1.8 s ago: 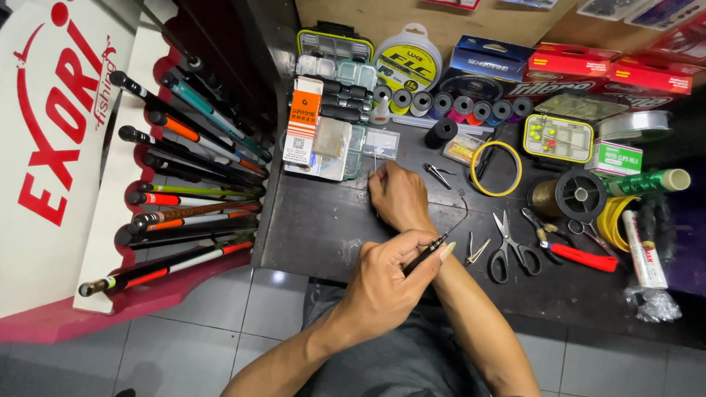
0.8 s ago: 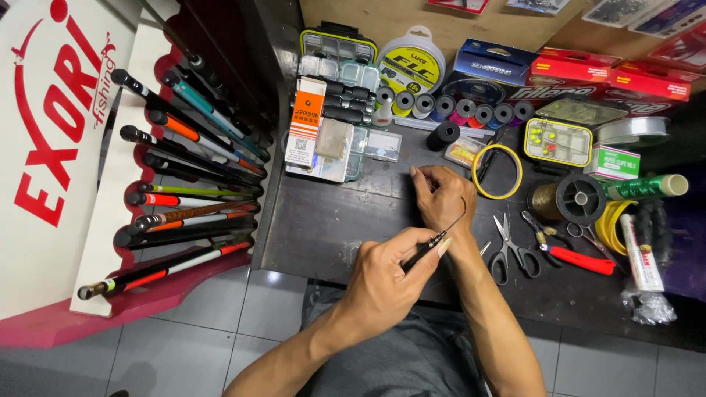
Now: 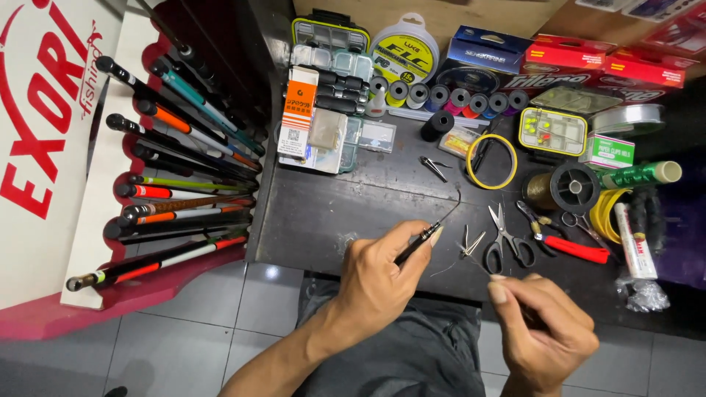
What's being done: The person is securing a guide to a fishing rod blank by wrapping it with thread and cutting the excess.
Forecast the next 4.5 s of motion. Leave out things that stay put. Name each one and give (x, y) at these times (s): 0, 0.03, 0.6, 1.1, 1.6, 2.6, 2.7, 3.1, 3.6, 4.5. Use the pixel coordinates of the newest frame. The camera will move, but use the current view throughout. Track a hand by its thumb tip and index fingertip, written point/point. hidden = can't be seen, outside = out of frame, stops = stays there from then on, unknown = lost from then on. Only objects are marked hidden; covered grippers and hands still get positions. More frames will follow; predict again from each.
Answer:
black and yellow telescopic fishing rod: (413, 247) (413, 248) (418, 254) (416, 254) (427, 261) (421, 259) (421, 257) (430, 265) (436, 268) (434, 270)
long thin metal needle: (473, 261) (472, 263) (460, 270) (474, 274) (425, 219) (367, 155) (370, 168) stops
gold-toned nail clipper: (470, 244) (470, 244) (470, 244) (470, 244) (470, 244) (470, 244) (470, 244) (477, 237) (482, 251) (530, 275)
left hand: (430, 242)/(430, 235) (430, 243)/(430, 236) (434, 250)/(435, 240) (432, 248)/(433, 243) (441, 257)/(443, 250) (440, 254)/(439, 246) (438, 253)/(439, 245) (454, 261)/(452, 262) (460, 266)/(457, 265) (462, 265)/(453, 269)
right hand: (497, 279)/(499, 279) (493, 281)/(496, 280) (476, 286)/(482, 285) (497, 291)/(496, 291) (410, 182)/(413, 189) (370, 166)/(380, 184) (394, 174)/(402, 189) (466, 229)/(479, 233) (478, 236)/(486, 253) (517, 261)/(519, 278)

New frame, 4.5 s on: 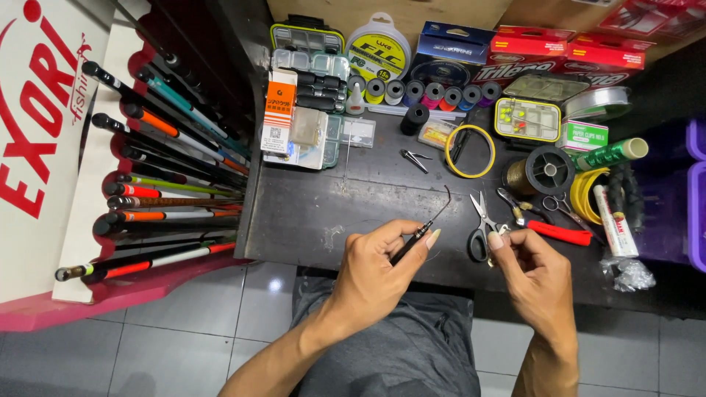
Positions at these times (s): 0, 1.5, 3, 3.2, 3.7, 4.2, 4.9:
black and yellow telescopic fishing rod: (407, 246) (407, 254) (417, 261) (417, 261) (418, 262) (418, 261) (408, 259)
gold-toned nail clipper: (496, 243) (490, 260) (452, 273) (453, 273) (451, 273) (451, 272) (482, 264)
left hand: (432, 238)/(425, 244) (439, 256)/(428, 232) (440, 277)/(441, 276) (441, 277)/(442, 278) (441, 278)/(440, 280) (443, 276)/(443, 276) (445, 269)/(441, 272)
right hand: (493, 239)/(497, 255) (515, 258)/(500, 265) (455, 300)/(500, 288) (454, 299)/(499, 289) (455, 298)/(496, 288) (456, 295)/(495, 287) (484, 291)/(530, 276)

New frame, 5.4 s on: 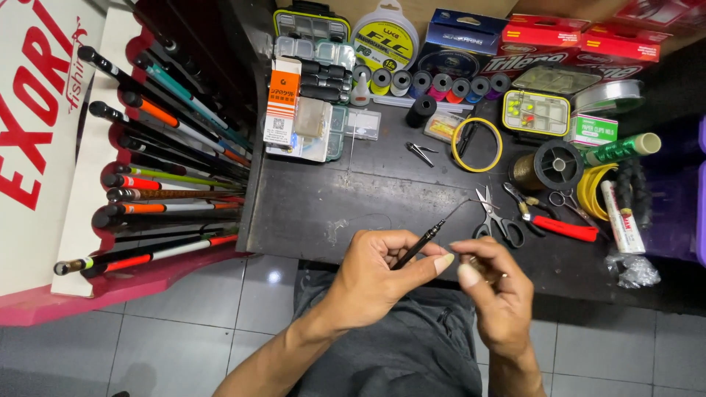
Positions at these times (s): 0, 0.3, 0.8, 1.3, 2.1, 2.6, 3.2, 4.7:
black and yellow telescopic fishing rod: (411, 253) (406, 238) (397, 230) (396, 239) (427, 240) (427, 245) (426, 246) (406, 228)
gold-toned nail clipper: (477, 265) (476, 284) hidden hidden (485, 269) (458, 279) (454, 278) (478, 232)
left hand: (447, 260)/(445, 264) (436, 244)/(432, 252) (421, 232)/(397, 221) (415, 243)/(401, 216) (416, 252)/(418, 247) (413, 258)/(423, 262) (414, 258)/(425, 261) (426, 253)/(425, 244)
right hand: (468, 271)/(460, 250) (439, 278)/(437, 278) (681, 9)/(659, 32) (531, 159)/(563, 160) (488, 289)/(543, 255) (445, 309)/(498, 306) (443, 304)/(492, 305) (463, 233)/(490, 208)

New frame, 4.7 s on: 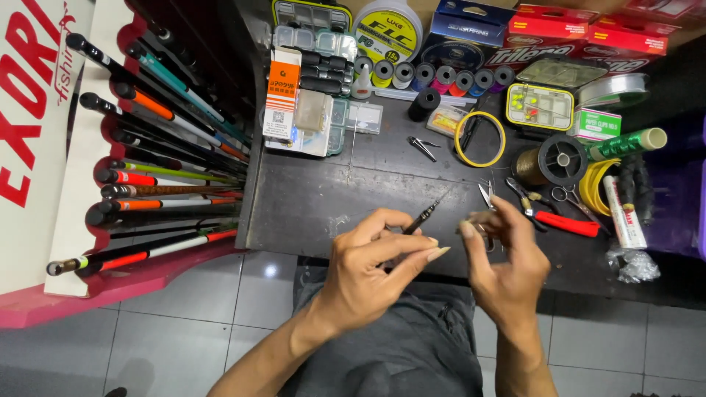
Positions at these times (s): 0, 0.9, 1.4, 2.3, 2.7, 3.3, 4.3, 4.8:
black and yellow telescopic fishing rod: (413, 226) (344, 175) (343, 174) (355, 179) (383, 201) (398, 216) (390, 209) (387, 207)
long thin metal needle: (353, 146) (356, 131) (367, 131) (388, 130) (440, 208) (445, 216) hidden hidden
gold-toned nail clipper: (483, 229) (443, 215) stops
left hand: (433, 251)/(432, 243) (344, 189)/(338, 174) (342, 183)/(338, 170) (354, 187)/(351, 174) (390, 211)/(385, 194) (406, 228)/(401, 209) (397, 220)/(392, 202) (387, 220)/(383, 207)
right hand: (467, 230)/(495, 205) (349, 147)/(360, 155) (395, 143)/(396, 145) (406, 149)/(405, 151) (465, 230)/(464, 230) (469, 236)/(468, 236) (487, 228)/(480, 231) (359, 156)/(368, 166)

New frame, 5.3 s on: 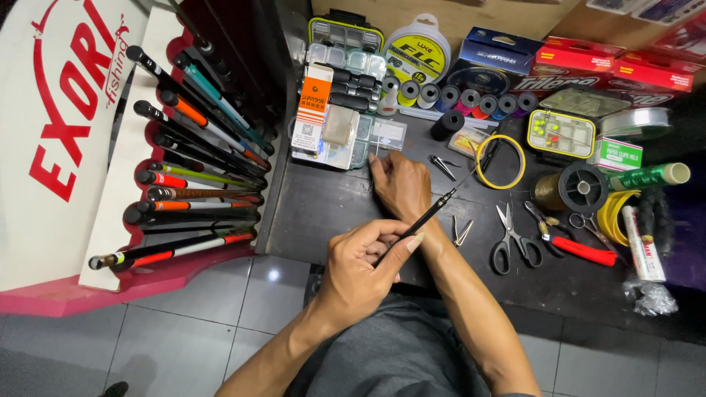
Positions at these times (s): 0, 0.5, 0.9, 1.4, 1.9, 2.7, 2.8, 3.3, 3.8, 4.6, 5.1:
black and yellow telescopic fishing rod: (417, 225) (452, 227) (389, 291) (405, 270) (433, 234) (391, 296) (392, 296) (400, 296) (379, 304) (389, 274) (354, 316)
long thin metal needle: (377, 149) (375, 166) stops
left hand: (416, 241)/(413, 228) (442, 247)/(427, 243) (338, 282)/(347, 269) outside/(246, 373) (290, 377)/(290, 366) (363, 328)/(365, 311) (363, 325)/(368, 307) (379, 316)/(388, 300) (326, 324)/(323, 288) (308, 350)/(312, 340) (365, 318)/(367, 300)
right hand: (374, 162)/(386, 176) (464, 232)/(449, 218) (492, 201)/(491, 208) (642, 79)/(618, 74) unknown

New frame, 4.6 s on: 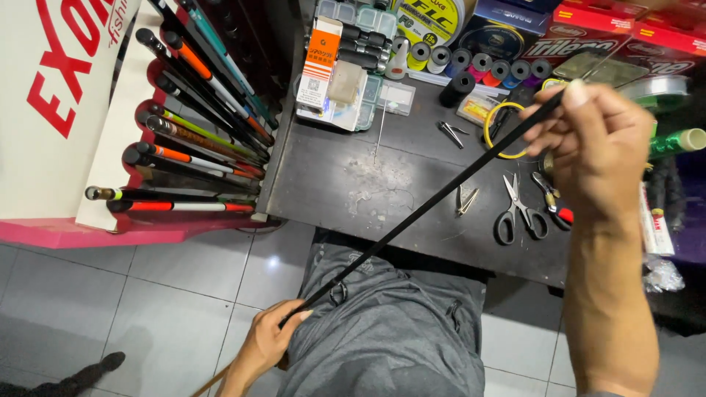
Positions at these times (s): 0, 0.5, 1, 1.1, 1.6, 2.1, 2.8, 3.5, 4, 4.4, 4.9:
black and yellow telescopic fishing rod: (392, 234) (354, 272) (347, 276) (346, 276) (338, 275) (332, 278) (326, 269) (329, 267) (336, 269) (346, 291) (368, 292)
left hand: (305, 315)/(310, 307) (365, 278)/(367, 262) (369, 282)/(359, 250) (352, 296)/(341, 263) (344, 283)/(342, 272) (353, 276)/(346, 263) (285, 317)/(287, 313) (261, 343)/(252, 335) (271, 331)/(268, 330) (353, 303)/(348, 280) (413, 285)/(412, 263)
right hand: (566, 91)/(540, 101) (439, 211)/(430, 227) (427, 214)/(419, 216) (441, 198)/(433, 201) (439, 193)/(429, 192) (417, 209)/(411, 207) (426, 172)/(425, 167) (437, 164)/(436, 144) (472, 157)/(468, 151) (506, 202)/(507, 202) (503, 229)/(495, 220)

